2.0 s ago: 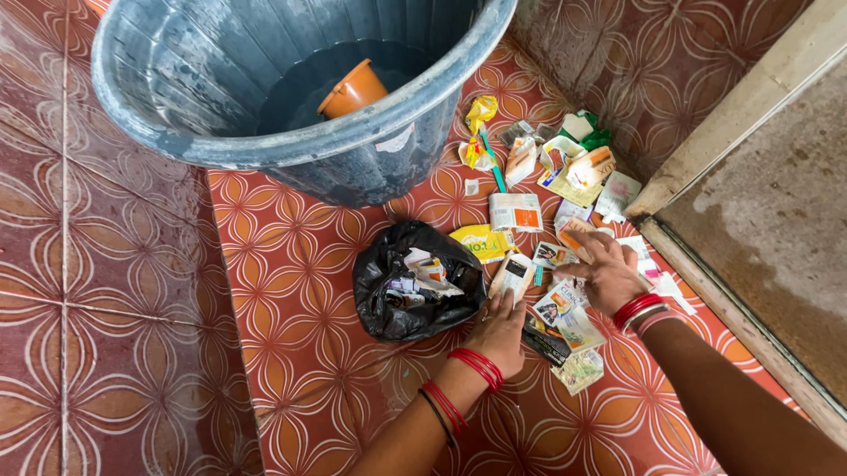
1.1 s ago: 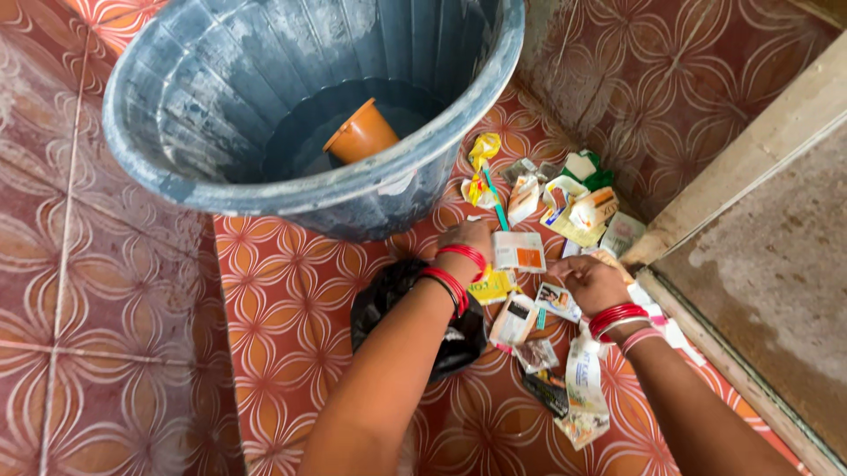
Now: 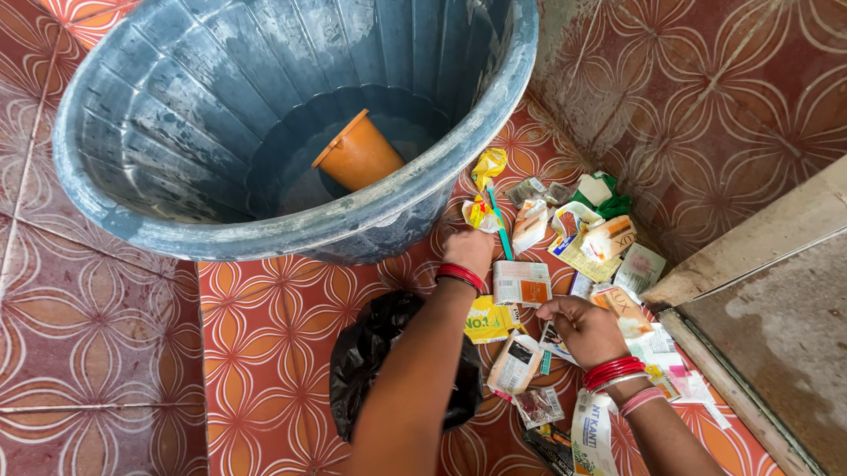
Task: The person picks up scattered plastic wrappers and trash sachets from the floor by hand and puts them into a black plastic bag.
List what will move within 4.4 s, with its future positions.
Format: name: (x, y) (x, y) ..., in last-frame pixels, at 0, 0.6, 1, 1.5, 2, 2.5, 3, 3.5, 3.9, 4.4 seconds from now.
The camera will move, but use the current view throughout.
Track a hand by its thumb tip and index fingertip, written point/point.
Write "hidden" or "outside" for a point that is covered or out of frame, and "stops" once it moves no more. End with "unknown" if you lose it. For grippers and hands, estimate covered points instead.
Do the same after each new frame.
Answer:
black plastic bag: (390, 364) (390, 364) (390, 364) (390, 364) (390, 364) (390, 364) (390, 364) (390, 364) (416, 375) (419, 352)
left hand: (480, 245)/(480, 248) (407, 325)/(416, 323) (477, 345)/(475, 337) (557, 405)/(575, 380) (566, 414)/(584, 390) (553, 415)/(572, 394) (561, 375)/(544, 342) (485, 353)/(489, 340) (393, 347)/(402, 336) (365, 339)/(383, 314)
right hand: (558, 318)/(544, 311) (563, 294)/(551, 287) (612, 299)/(600, 292) (619, 385)/(617, 360) (611, 398)/(618, 376) (609, 398)/(621, 389) (603, 354)/(604, 342) (560, 356)/(545, 322) (541, 363)/(519, 338) (472, 371)/(475, 330)

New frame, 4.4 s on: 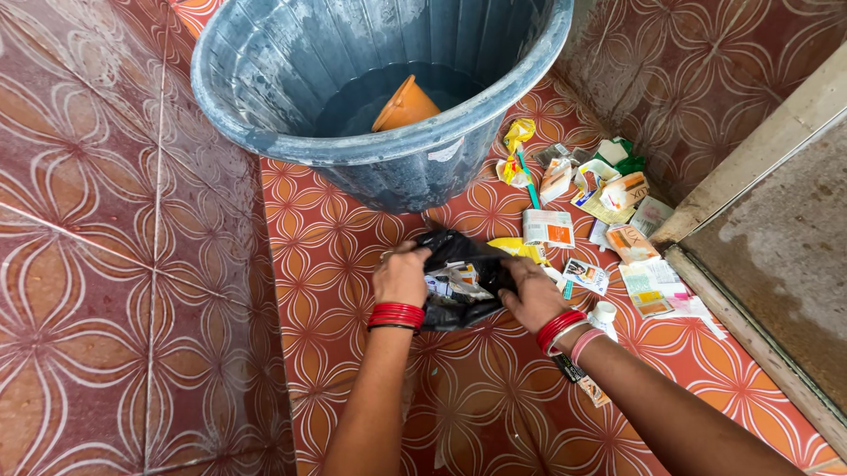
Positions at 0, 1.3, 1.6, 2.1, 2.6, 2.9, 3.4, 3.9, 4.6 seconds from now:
white toothpaste tube: (602, 321) (602, 321) (602, 321) (602, 321) (617, 333) (629, 342) (666, 345) stops
white and silver printed sachet: (585, 275) (585, 275) (585, 275) (585, 275) (585, 275) (585, 275) (586, 280) (592, 270) (564, 233)
left hand: (414, 268)/(429, 249) (538, 265)/(551, 265) (526, 260)/(523, 254) (553, 288)/(554, 273) (541, 332)/(540, 318) (564, 325)/(559, 314) (558, 311)/(547, 291) (581, 274)/(562, 249) (544, 233)/(537, 226)
right hand: (503, 293)/(506, 263) (709, 229)/(682, 213) (668, 225)/(646, 209) (658, 295)/(646, 276) (589, 338)/(586, 316) (631, 336)/(626, 318) (595, 301)/(597, 276) (610, 275)/(601, 269) (584, 248)/(580, 246)

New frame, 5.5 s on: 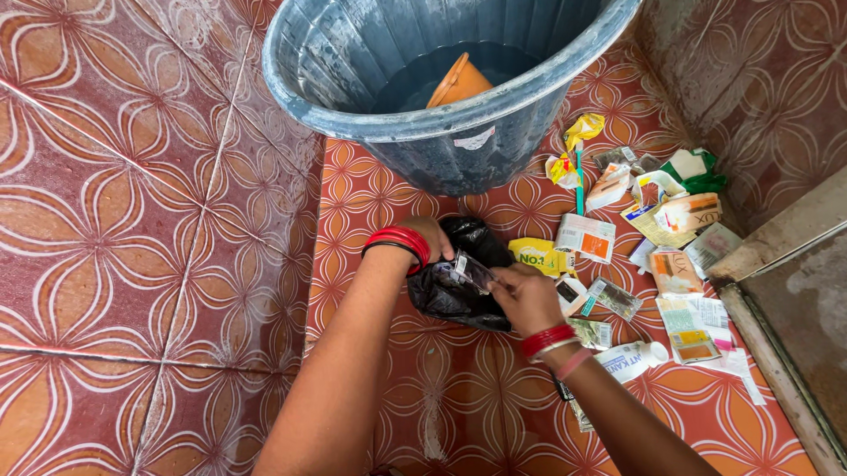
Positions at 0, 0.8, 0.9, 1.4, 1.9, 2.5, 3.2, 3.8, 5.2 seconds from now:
black plastic bag: (459, 275) (453, 270) (453, 270) (453, 270) (453, 270) (453, 270) (453, 270) (467, 282) (483, 257)
small teal wrapper strip: (588, 305) (588, 305) (588, 305) (588, 305) (588, 305) (615, 278) (581, 269) (545, 269) hidden
white soap wrapper with black patch: (569, 294) (569, 294) (560, 309) (559, 310) (560, 310) (551, 309) stops
left hand: (428, 257)/(449, 256) (540, 291)/(556, 286) (538, 303)/(563, 297) (529, 310)/(554, 303) (526, 309)/(551, 303) (545, 286)/(563, 278) (555, 265)/(555, 258) (464, 260)/(462, 238) (423, 258)/(436, 253)
right hand: (491, 285)/(492, 270) (661, 305)/(659, 297) (632, 316)/(629, 298) (610, 319)/(603, 299) (583, 319)/(589, 291) (600, 291)/(604, 286) (592, 277)/(593, 249) (554, 275)/(558, 249) (546, 247)/(528, 241)

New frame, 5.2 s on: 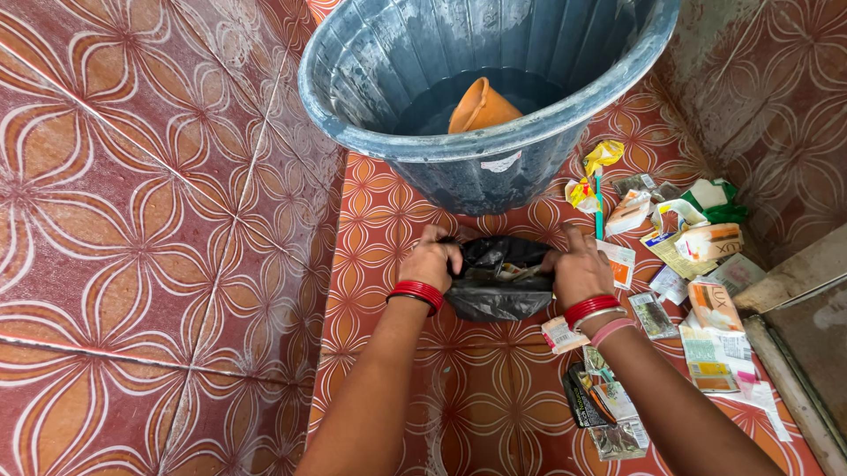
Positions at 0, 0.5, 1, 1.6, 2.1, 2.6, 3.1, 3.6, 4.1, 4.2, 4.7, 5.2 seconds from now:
black plastic bag: (500, 278) (498, 266) (501, 276) (492, 265) stops
white toothpaste tube: (614, 399) (614, 399) (614, 399) (614, 399) (614, 399) (614, 399) (614, 399) (614, 399) (635, 391) (643, 381) (643, 325) (635, 294)
left hand: (441, 276)/(454, 272) (463, 294)/(455, 235) (538, 258)/(542, 229) (554, 365)/(554, 363) (581, 322)/(587, 314) (477, 245)/(481, 235) (558, 285)/(563, 281) (595, 347)/(610, 335) (583, 344)/(592, 340) (598, 342)/(606, 333) (619, 324)/(635, 305) (544, 233)/(554, 239)
right hand: (564, 271)/(546, 264) (554, 298)/(541, 229) (690, 310)/(685, 294) (594, 385)/(593, 367) (599, 322)/(599, 315) (604, 317)/(593, 308) (717, 337)/(708, 329) (669, 382)/(663, 368) (667, 391)/(660, 368) (664, 380)/(665, 356) (686, 344)/(684, 319) (683, 317)/(688, 298)

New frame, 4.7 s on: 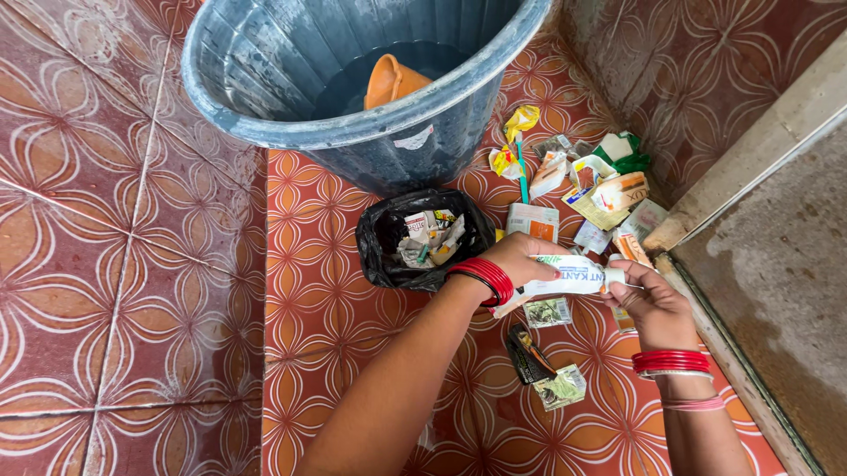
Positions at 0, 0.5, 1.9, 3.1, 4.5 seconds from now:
white toothpaste tube: (569, 275) (565, 248) (412, 239) stops
orange and white soap wrapper: (631, 249) (631, 249) (631, 249) (630, 254) (552, 237)
left hand: (556, 278)/(569, 258) (473, 201)/(486, 205) (402, 262)/(391, 258) (535, 247)/(540, 241) (541, 236)/(542, 218)
right hand: (615, 286)/(612, 263) (611, 261)/(613, 243) (467, 284)/(456, 250) (606, 303)/(614, 274) (571, 255)/(585, 232)

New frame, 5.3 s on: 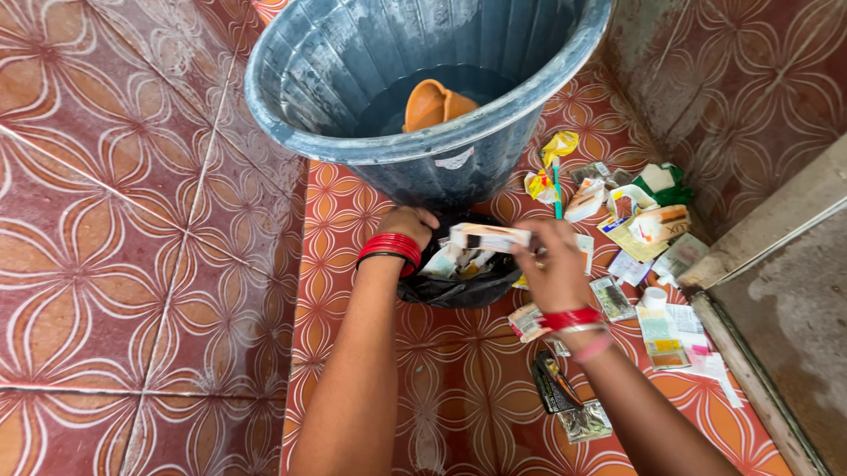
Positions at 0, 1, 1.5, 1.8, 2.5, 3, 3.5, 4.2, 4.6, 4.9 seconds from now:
orange and white soap wrapper: (490, 238) hidden hidden (479, 273) stops
green and silver sachet: (584, 422) (584, 422) (584, 422) (584, 422) (584, 422) (584, 422) (602, 387) (556, 240) (480, 250) (482, 250)
left hand: (418, 232)/(436, 224) (547, 280)/(561, 271) (549, 265)/(566, 255) (527, 253)/(531, 249) (573, 289)/(567, 291) (569, 316)/(583, 309) (572, 331)/(583, 325) (520, 238)/(522, 234) (422, 230)/(431, 228) (437, 229)/(447, 224)
right hand: (513, 246)/(520, 225) (688, 305)/(708, 288) (677, 297)/(692, 276) (679, 309)/(669, 282) (667, 259)/(651, 254) (601, 385)/(600, 364) (612, 373)/(614, 366) (580, 247)/(582, 245) (500, 242)/(512, 223) (544, 240)/(548, 227)

